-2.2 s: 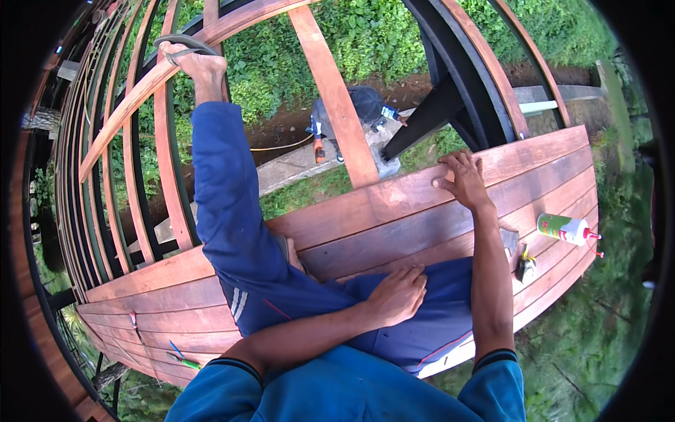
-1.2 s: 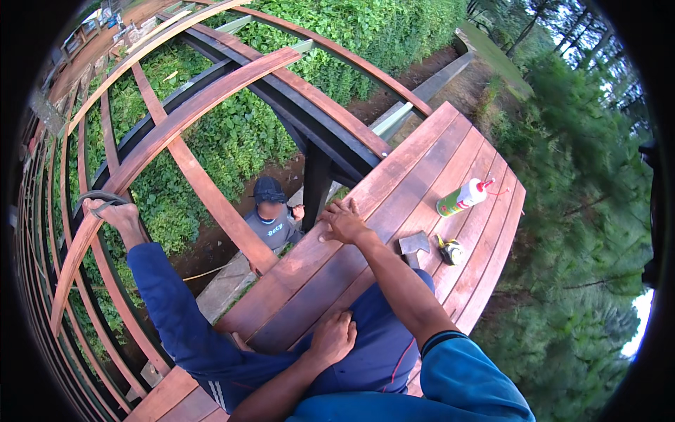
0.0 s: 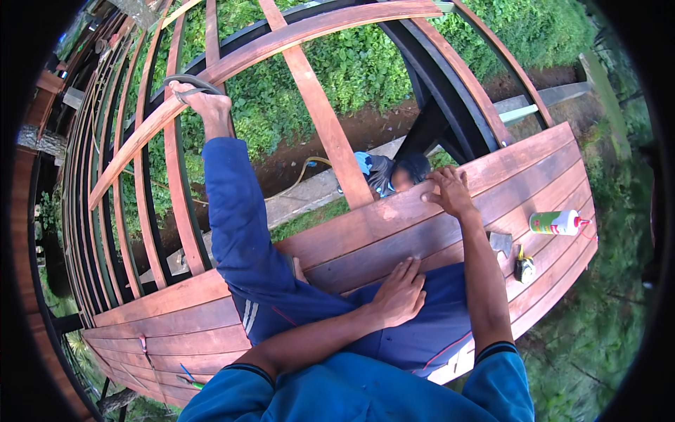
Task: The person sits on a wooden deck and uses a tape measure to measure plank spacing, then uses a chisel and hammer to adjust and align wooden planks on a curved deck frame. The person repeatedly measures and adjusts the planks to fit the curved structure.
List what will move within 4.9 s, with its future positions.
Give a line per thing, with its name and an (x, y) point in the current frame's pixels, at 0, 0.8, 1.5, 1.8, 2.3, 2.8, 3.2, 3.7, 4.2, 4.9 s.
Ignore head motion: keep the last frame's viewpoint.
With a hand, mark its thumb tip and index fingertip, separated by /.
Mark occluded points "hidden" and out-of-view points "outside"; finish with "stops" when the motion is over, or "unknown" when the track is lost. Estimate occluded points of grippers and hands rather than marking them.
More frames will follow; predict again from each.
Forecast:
left hand: (421, 293)/(420, 274) (420, 292)/(418, 277) (437, 285)/(430, 273) (436, 284)/(431, 270) (447, 351)/(448, 333) (443, 346)/(448, 333) (443, 347)/(447, 333) (301, 346)/(292, 334) (217, 391)/(216, 395) (237, 362)/(241, 368)
right hand: (425, 200)/(428, 177) (423, 200)/(426, 177) (436, 200)/(436, 176) (439, 197)/(439, 174) (440, 193)/(439, 171) (431, 199)/(434, 176) (432, 199)/(434, 176) (445, 183)/(446, 165) (454, 176)/(451, 159) (456, 173)/(453, 157)

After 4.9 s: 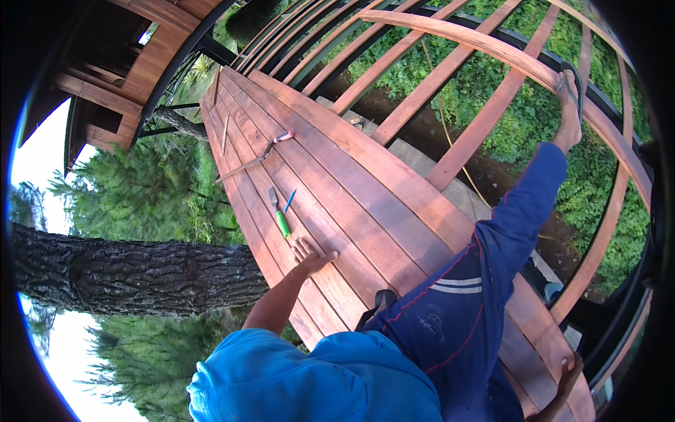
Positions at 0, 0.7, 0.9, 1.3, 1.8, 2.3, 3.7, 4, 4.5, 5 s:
green-handled chisel: (280, 214) (280, 211) (321, 220) (389, 238) (373, 188) (373, 189) (387, 203) (362, 199) (362, 219) (361, 235)
left hand: (342, 255)/(324, 253) (285, 207)/(286, 210) (317, 227)/(328, 232) (386, 247)/(386, 229) (346, 162)/(369, 179) (337, 165)/(360, 181) (397, 194)/(395, 198) (383, 198)/(368, 207) (397, 226)/(396, 217) (400, 183)/(400, 174)
right hand: (567, 363)/(578, 354) (567, 363)/(582, 357) (574, 339)/(593, 330) (457, 304)/(474, 282) (477, 322)/(494, 305) (476, 323)/(496, 303) (482, 312)/(501, 293) (480, 324)/(497, 311) (452, 418)/(465, 420) outside

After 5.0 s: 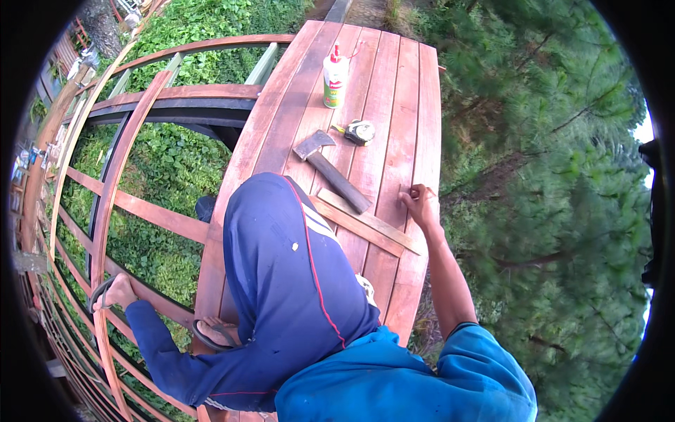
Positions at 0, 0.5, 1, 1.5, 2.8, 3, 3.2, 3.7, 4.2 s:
green-handled chisel: (251, 421) (265, 415) (265, 415) (265, 415) (265, 415) (265, 415) hidden hidden hidden
small dark spacer stick: (413, 194) (337, 211) (243, 231) (243, 239) (217, 225) (213, 223) (241, 178) (299, 104) (294, 101)
left hand: (218, 392)/(214, 394) (139, 372)/(130, 371) (169, 277)/(159, 259) (166, 285)/(153, 264) (172, 275)/(166, 262) (178, 279)/(171, 267) (193, 255)/(188, 243) (275, 133)/(267, 138) (273, 131)/(275, 133)
right hand: (404, 195)/(413, 189) (374, 137)/(373, 134) (247, 232)/(239, 232) (249, 232)/(237, 236) (236, 248)/(228, 249) (221, 211)/(217, 211) (259, 109)/(261, 109) (300, 99)/(303, 96) (296, 99)/(299, 94)

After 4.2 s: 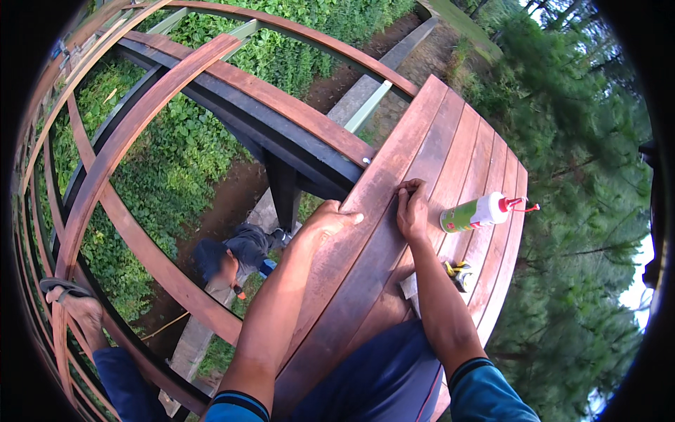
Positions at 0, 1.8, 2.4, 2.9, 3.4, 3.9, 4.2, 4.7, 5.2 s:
small dark spacer stick: (400, 189) (405, 178) (405, 172) hidden hidden hidden hidden hidden hidden
left hand: (361, 216)/(358, 214) (361, 224)/(349, 219) (363, 219)/(336, 208) (375, 216)/(341, 201) (333, 399)/(299, 373) (201, 404)/(183, 392) (203, 411)/(186, 401) outside outside
right hand: (404, 188)/(409, 183) (407, 182)/(411, 176) (407, 172)/(410, 167) (413, 165)/(418, 158) (412, 155)/(422, 149) (404, 185)/(418, 171) (362, 243)/(363, 218) (396, 174)/(403, 148) (381, 252)/(385, 227)

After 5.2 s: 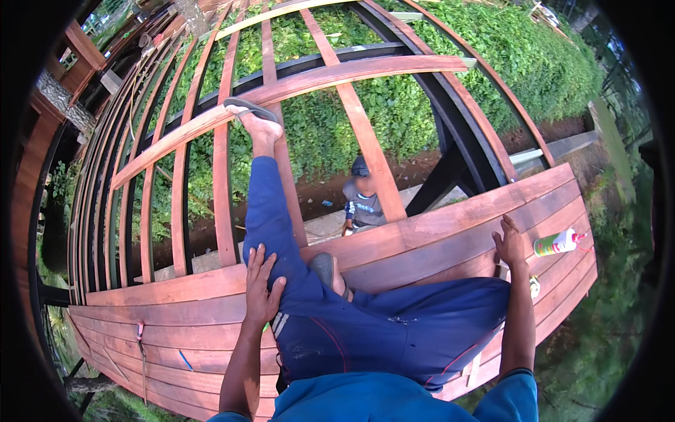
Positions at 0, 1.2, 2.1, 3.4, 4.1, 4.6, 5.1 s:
left hand: (282, 280)/(273, 256) (282, 326)/(263, 315) (303, 216)/(295, 204) (345, 235)/(339, 229) (325, 239)/(321, 225) (325, 233)/(327, 223) (467, 208)/(460, 184)

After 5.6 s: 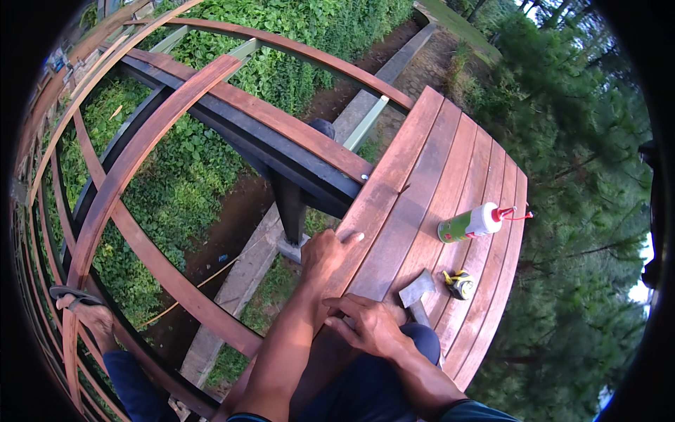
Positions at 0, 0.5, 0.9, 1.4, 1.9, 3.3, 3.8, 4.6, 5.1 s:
small dark spacer stick: (404, 189) (404, 189) (404, 189) (404, 189) (404, 189) (404, 189) (404, 189) (437, 140) (438, 123)
left hand: (361, 237)/(332, 242) (360, 234)/(330, 243) (360, 234)/(331, 244) (359, 235)/(332, 238) (350, 234)/(331, 206) (414, 150)/(385, 156) (416, 150)/(387, 153) (410, 149)/(382, 148) (410, 153)/(383, 151)
right hand: (331, 319)/(328, 300) (365, 294)/(367, 275) (369, 290)/(372, 274) (371, 286)/(374, 271) (494, 275)/(505, 269) (479, 308)/(496, 295) (381, 250)/(401, 245) (432, 146)/(433, 146) (436, 128)/(438, 127)

